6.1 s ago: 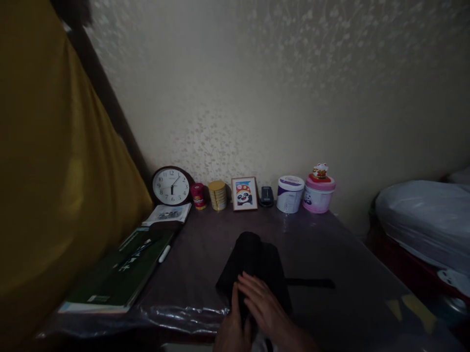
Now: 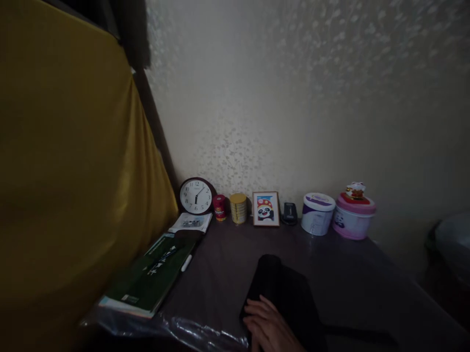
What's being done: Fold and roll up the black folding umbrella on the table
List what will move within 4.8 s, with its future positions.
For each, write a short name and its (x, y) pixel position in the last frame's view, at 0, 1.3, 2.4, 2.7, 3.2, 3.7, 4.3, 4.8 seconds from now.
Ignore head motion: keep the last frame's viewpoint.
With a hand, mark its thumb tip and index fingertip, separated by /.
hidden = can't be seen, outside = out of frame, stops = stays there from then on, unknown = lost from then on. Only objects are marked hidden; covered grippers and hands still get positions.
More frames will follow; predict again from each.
black folding umbrella: (273, 298) (275, 308) (269, 309) (269, 306) (268, 305) (269, 305) (270, 312) (268, 308)
right hand: (254, 328)/(244, 320) (283, 285)/(279, 275) (250, 278)/(246, 283) (254, 295)/(248, 300) (262, 265)/(255, 263) (252, 289)/(245, 290) (254, 310)/(247, 310) (260, 273)/(255, 266)

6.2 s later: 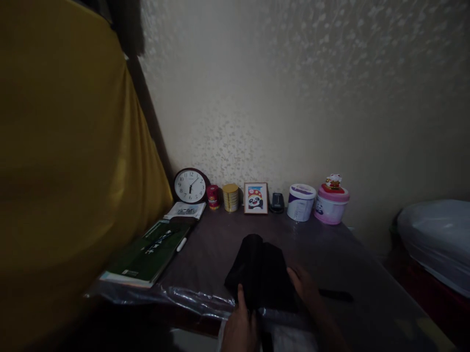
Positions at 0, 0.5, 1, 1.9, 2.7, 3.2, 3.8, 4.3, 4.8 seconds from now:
right hand: (289, 267)/(287, 263) (281, 268)/(279, 268) (253, 253)/(254, 245) (237, 260)/(236, 253) (250, 252)/(244, 250) (261, 235)/(257, 232) (285, 267)/(281, 265) (284, 272)/(276, 265) (287, 261)/(282, 261)

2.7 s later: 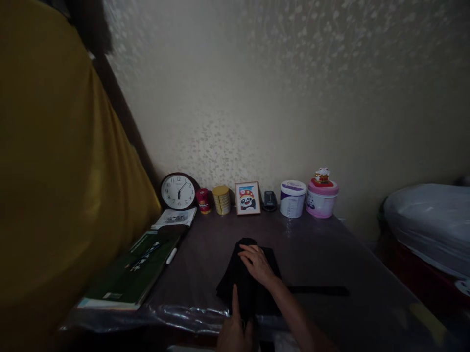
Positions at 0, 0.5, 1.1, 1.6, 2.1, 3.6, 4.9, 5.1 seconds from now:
right hand: (243, 256)/(237, 256) (254, 236)/(250, 234) (280, 268)/(277, 266) (279, 274)/(272, 267) (282, 262)/(277, 261) (239, 249)/(241, 243) (243, 253)/(237, 247) (249, 240)/(245, 235)

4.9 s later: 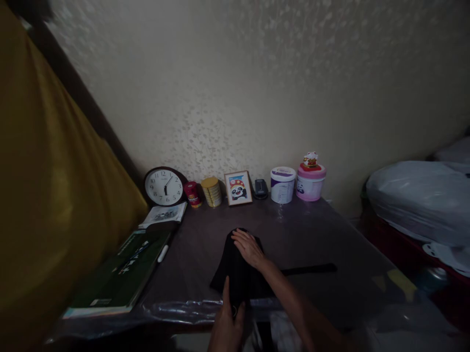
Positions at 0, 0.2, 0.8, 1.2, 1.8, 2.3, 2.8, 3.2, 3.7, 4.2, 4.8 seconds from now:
left hand: (239, 300)/(226, 279) (241, 300)/(226, 280) (240, 300)/(227, 280) (243, 304)/(227, 280) (243, 304)/(228, 281) (237, 308)/(225, 298) (235, 308)/(248, 315) (242, 306)/(249, 313) (250, 311)/(245, 297) (250, 324)/(239, 301) unknown
right hand: (236, 243)/(230, 238) (241, 229)/(237, 225) (243, 282)/(235, 272) (246, 244)/(247, 236) (230, 247)/(237, 233) (229, 244)/(237, 233) (232, 242)/(238, 233) (238, 242)/(242, 234) (233, 244)/(244, 232) (236, 243)/(251, 231) (239, 249)/(253, 234)

